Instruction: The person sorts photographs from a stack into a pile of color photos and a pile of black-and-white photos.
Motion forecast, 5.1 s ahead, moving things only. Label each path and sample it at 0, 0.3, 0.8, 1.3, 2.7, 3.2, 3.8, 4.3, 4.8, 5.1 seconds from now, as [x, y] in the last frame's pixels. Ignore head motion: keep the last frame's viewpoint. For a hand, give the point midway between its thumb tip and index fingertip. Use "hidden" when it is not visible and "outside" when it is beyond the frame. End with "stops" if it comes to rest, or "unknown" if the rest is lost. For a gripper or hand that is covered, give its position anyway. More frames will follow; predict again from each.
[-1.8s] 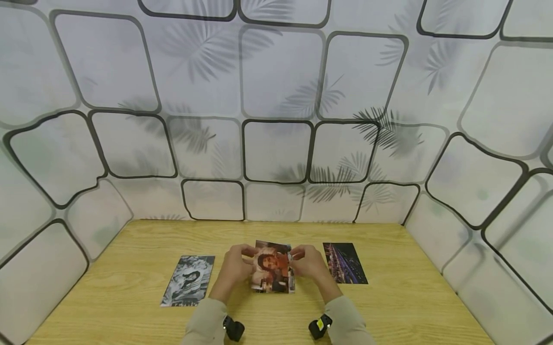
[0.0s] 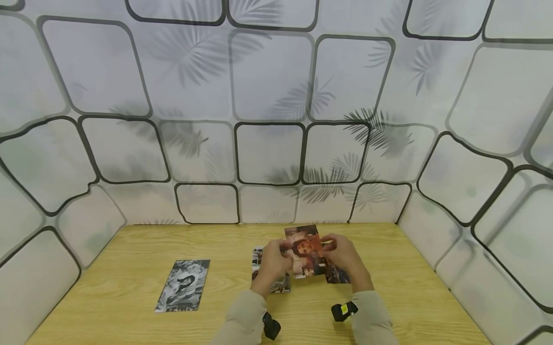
reddish color portrait photo: [305, 252] [315, 252] [327, 255] [335, 257] [338, 262] stops
left hand: [291, 252] [300, 253] [310, 257] [318, 261] [324, 267] [323, 263] [319, 262] [302, 260] [280, 258] [268, 259]
right hand: [321, 246] [330, 246] [341, 249] [349, 252] [352, 258] [352, 258] [346, 249] [321, 247] [303, 254] [293, 258]

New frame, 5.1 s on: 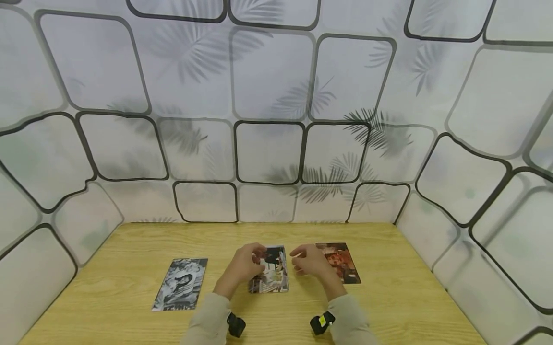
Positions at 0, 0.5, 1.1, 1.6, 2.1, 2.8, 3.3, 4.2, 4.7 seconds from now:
color photo of people in white and dark clothes: [269, 269] [269, 269] [268, 269] [268, 268] [263, 267] [272, 260] [288, 257] [310, 258] [318, 258]
left hand: [267, 258] [259, 259] [256, 262] [255, 258] [249, 257] [261, 253] [276, 252] [297, 255] [305, 256]
right hand: [291, 257] [283, 261] [281, 262] [281, 263] [282, 262] [288, 255] [302, 256] [325, 254] [331, 254]

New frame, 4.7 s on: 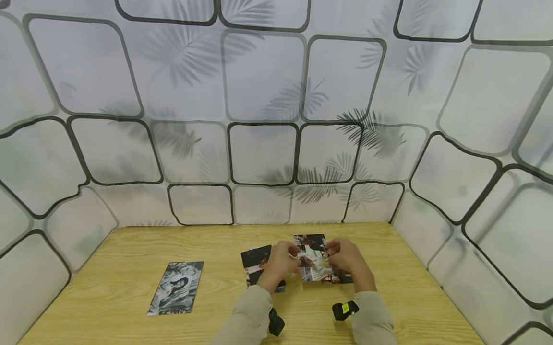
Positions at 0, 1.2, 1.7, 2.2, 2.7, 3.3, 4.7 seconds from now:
color photo of people in white and dark clothes: [314, 258] [327, 260] [331, 261] stops
left hand: [301, 257] [312, 262] [317, 265] [319, 264] [320, 266] [319, 264] [279, 259]
right hand: [327, 254] [341, 256] [343, 258] [345, 259] [345, 259] [345, 257] [294, 259]

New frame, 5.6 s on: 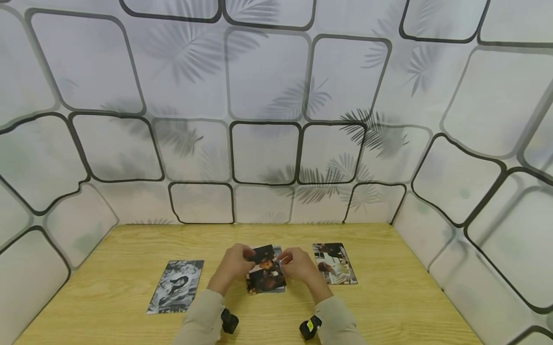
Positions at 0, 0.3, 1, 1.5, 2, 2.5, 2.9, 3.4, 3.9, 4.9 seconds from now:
dark color photo with orange face: [264, 268] [264, 268] [264, 265] [267, 263] [270, 258] [279, 260] [287, 260] [296, 259] [304, 260] [316, 261]
left hand: [255, 258] [252, 258] [252, 252] [256, 252] [257, 248] [265, 251] [272, 253] [282, 253] [290, 254] [301, 260]
right hand: [279, 263] [278, 264] [277, 265] [278, 265] [282, 259] [292, 255] [298, 256] [309, 254] [317, 254] [328, 254]

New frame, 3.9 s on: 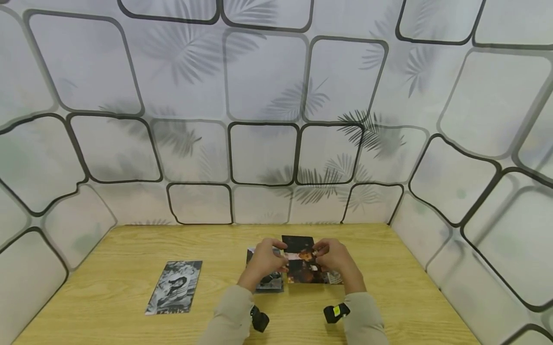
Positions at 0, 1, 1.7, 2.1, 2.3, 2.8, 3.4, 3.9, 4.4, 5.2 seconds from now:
dark color photo with orange face: [302, 260] [314, 261] [319, 261] [324, 261] [326, 261] [330, 262] stops
left hand: [288, 254] [299, 260] [305, 260] [309, 262] [312, 263] [317, 265] [320, 265] [321, 263] [321, 263] [297, 257]
right hand: [315, 254] [326, 254] [332, 255] [336, 254] [338, 255] [342, 257] [344, 259] [345, 259] [346, 256] [324, 248]

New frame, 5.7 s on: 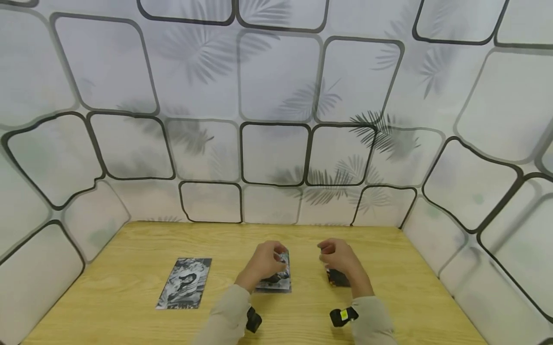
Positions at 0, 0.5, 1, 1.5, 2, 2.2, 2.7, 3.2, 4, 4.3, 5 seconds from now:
black-and-white group photo: [273, 271] [273, 271] [273, 271] [272, 269] [272, 268] [272, 268] [269, 267] [263, 267] [252, 270] [248, 269] [239, 269]
left hand: [286, 259] [267, 259] [260, 260] [260, 263] [260, 264] [259, 264] [255, 264] [249, 267] [237, 269] [233, 269] [226, 267]
right hand: [320, 252] [302, 258] [289, 261] [287, 263] [287, 264] [287, 264] [285, 264] [279, 263] [266, 266] [263, 266] [255, 265]

